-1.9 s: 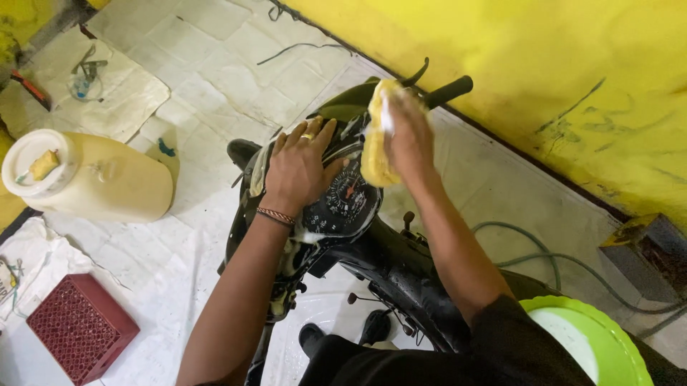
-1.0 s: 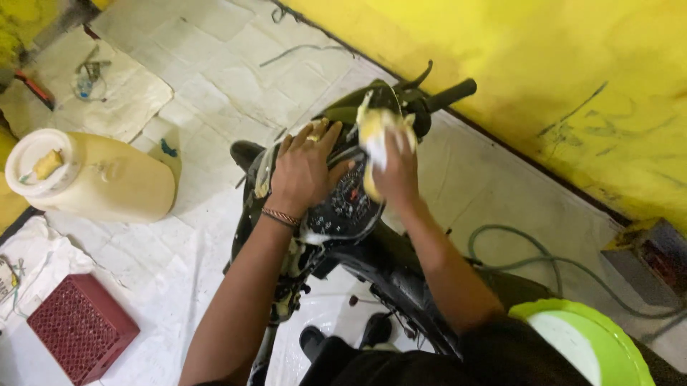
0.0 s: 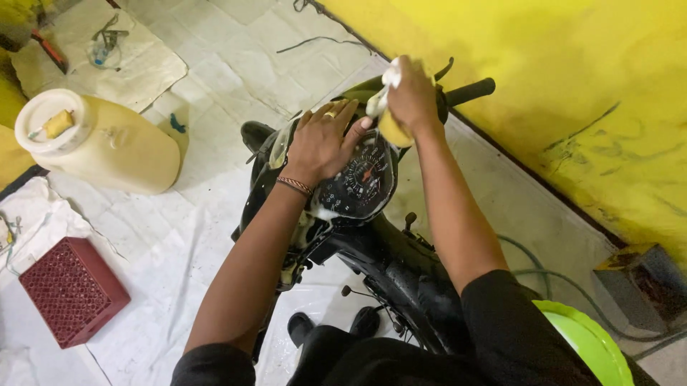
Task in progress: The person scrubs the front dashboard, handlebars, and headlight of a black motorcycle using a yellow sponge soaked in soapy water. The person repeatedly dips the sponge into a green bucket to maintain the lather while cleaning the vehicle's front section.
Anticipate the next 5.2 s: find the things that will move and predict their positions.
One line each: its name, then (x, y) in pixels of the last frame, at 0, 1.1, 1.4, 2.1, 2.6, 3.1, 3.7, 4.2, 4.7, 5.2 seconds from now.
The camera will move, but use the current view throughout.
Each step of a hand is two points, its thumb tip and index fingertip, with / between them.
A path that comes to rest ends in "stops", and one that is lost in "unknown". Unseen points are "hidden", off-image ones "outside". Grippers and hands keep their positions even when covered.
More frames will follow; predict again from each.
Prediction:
yellow sponge: (395, 107) (375, 164) (355, 183) (321, 192) (324, 190) (295, 176) (348, 161) (360, 124) (383, 148) (388, 145)
left hand: (368, 124)/(352, 100) (271, 153)/(298, 130) (276, 160)/(295, 126) (266, 154)/(282, 116) (254, 170)/(276, 131) (223, 184)/(265, 140) (303, 134)/(299, 97) (344, 62)/(353, 51) (351, 95)/(351, 52) (346, 102)/(347, 60)
right hand: (396, 84)/(396, 62) (371, 160)/(389, 133) (347, 183)/(359, 166) (321, 182)/(323, 156) (322, 184)/(313, 167) (279, 186)/(266, 177) (337, 143)/(342, 133) (363, 96)/(357, 86) (391, 131)/(396, 115) (393, 122)/(396, 110)

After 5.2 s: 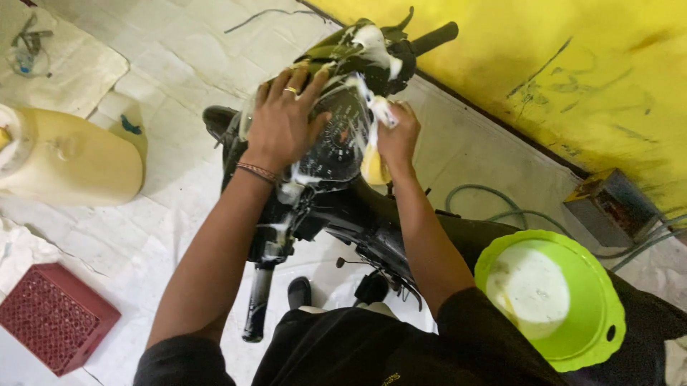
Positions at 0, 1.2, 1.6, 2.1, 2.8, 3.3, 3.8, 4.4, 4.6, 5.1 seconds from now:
yellow sponge: (378, 145) (414, 95) (406, 96) (389, 109) (375, 142) (336, 166) (330, 172) (316, 244) (312, 226) (272, 259)
left hand: (329, 113)/(323, 68) (348, 119)/(340, 79) (345, 125)/(338, 85) (342, 125)/(333, 87) (333, 128)/(322, 101) (287, 130)/(308, 101) (273, 199)/(265, 153) (253, 227)/(257, 187) (217, 262)/(242, 205) (181, 273)/(221, 207)
right hand: (379, 120)/(380, 108) (411, 84)/(420, 69) (405, 92)/(414, 75) (378, 100)/(375, 83) (369, 124)/(368, 107) (322, 153)/(315, 147) (316, 161)/(307, 155) (297, 246)/(291, 247) (297, 218)/(290, 211) (251, 270)/(239, 267)

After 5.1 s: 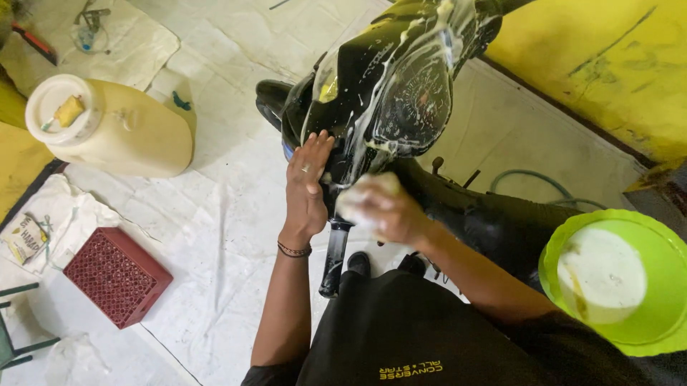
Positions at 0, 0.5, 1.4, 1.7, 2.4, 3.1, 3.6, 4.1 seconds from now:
yellow sponge: (368, 200) (369, 179) (386, 218) (389, 192) (373, 233) (370, 252) (408, 138) (426, 159)
left hand: (312, 191)/(334, 138) (299, 221)/(311, 150) (300, 231)/(346, 202) (290, 218)/(354, 200) (337, 203)/(359, 173) (273, 197)/(338, 199) (325, 125)/(337, 88) (431, 85)/(440, 31)
right hand: (347, 211)/(336, 207) (357, 189)/(346, 186) (348, 222)/(342, 218) (369, 193)/(363, 184) (369, 185)/(360, 180) (361, 243)/(367, 228) (424, 114)/(436, 101) (430, 148)/(445, 143)

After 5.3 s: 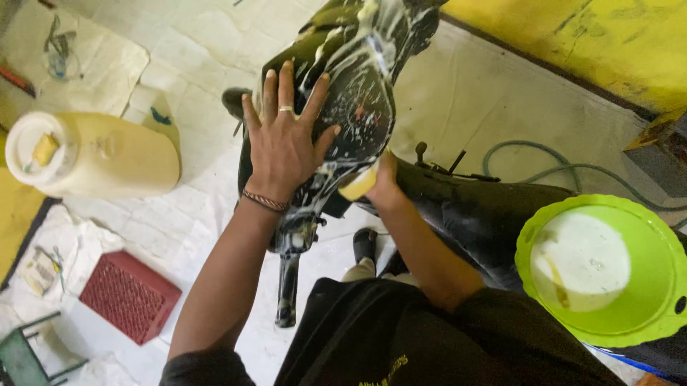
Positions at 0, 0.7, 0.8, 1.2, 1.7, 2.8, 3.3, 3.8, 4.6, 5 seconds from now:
yellow sponge: (363, 180) (362, 172) (373, 157) (379, 157) (349, 192) (385, 149) (416, 77) (406, 98) (390, 87) (391, 135)
left hand: (335, 125)/(324, 74) (363, 106)/(352, 69) (361, 106)/(353, 67) (362, 120)/(356, 81) (362, 117)/(354, 82) (374, 112)/(372, 65) (371, 114)/(367, 69) (370, 107)/(364, 56) (370, 108)/(360, 60) (367, 111)/(362, 62)
right hand: (385, 147)/(377, 141) (382, 134)/(378, 128) (386, 136)/(382, 130) (370, 134)/(375, 124) (365, 155)/(370, 148) (385, 129)/(387, 124) (414, 64)/(422, 43) (402, 84)/(409, 62) (379, 97)/(371, 82) (391, 107)/(396, 96)

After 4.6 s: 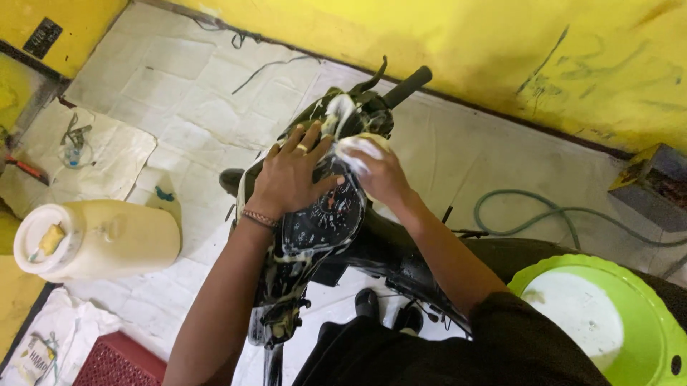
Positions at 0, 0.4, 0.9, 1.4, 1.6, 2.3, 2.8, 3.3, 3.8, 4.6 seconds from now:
yellow sponge: (363, 153) (372, 193) (375, 186) (394, 222) (550, 263) (647, 312) (461, 239) (273, 175) (279, 164) (276, 160)
left hand: (341, 178)/(329, 137) (339, 181)/(331, 139) (341, 178)/(331, 139) (335, 143)/(325, 125) (387, 181)/(380, 165) (541, 315)/(547, 300) (426, 272)/(428, 216) (267, 196)/(256, 160) (270, 154)/(273, 142) (247, 189)/(250, 185)
right hand: (354, 162)/(344, 151) (369, 168)/(372, 158) (376, 164)/(379, 159) (389, 213)/(377, 196) (549, 250)/(551, 230) (649, 280)/(654, 277) (497, 211)/(513, 176) (278, 168)/(280, 145) (269, 197)/(283, 160) (243, 158)/(307, 151)

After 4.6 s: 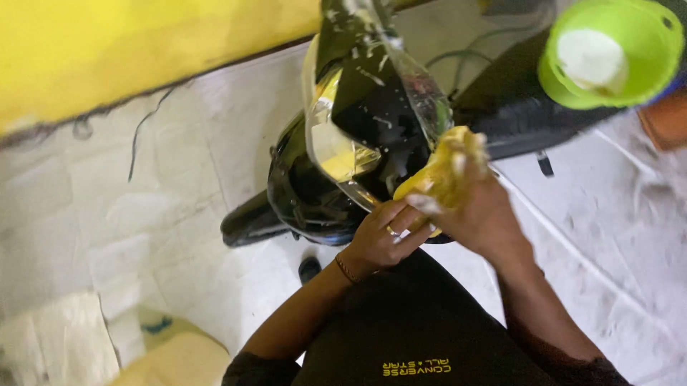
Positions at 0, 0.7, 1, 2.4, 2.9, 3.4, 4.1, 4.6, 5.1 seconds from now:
yellow sponge: (442, 175) (379, 139) (377, 110) (405, 109) (467, 110) (385, 159) (380, 148) (413, 172) (394, 139)
left hand: (434, 230)/(438, 222) (358, 67)/(364, 32) (378, 33)/(392, 21) (377, 33)/(383, 16) (373, 27)/(377, 15) (372, 27)/(378, 7) (376, 33)/(383, 17) (375, 43)/(379, 18) (367, 32)/(372, 15)
right hand: (404, 206)/(461, 139) (375, 139)/(390, 117) (355, 108)/(377, 83) (406, 98)/(450, 56) (440, 114)/(484, 98) (348, 138)/(370, 107) (374, 123)/(403, 113) (404, 141)/(423, 139) (388, 117)/(420, 114)

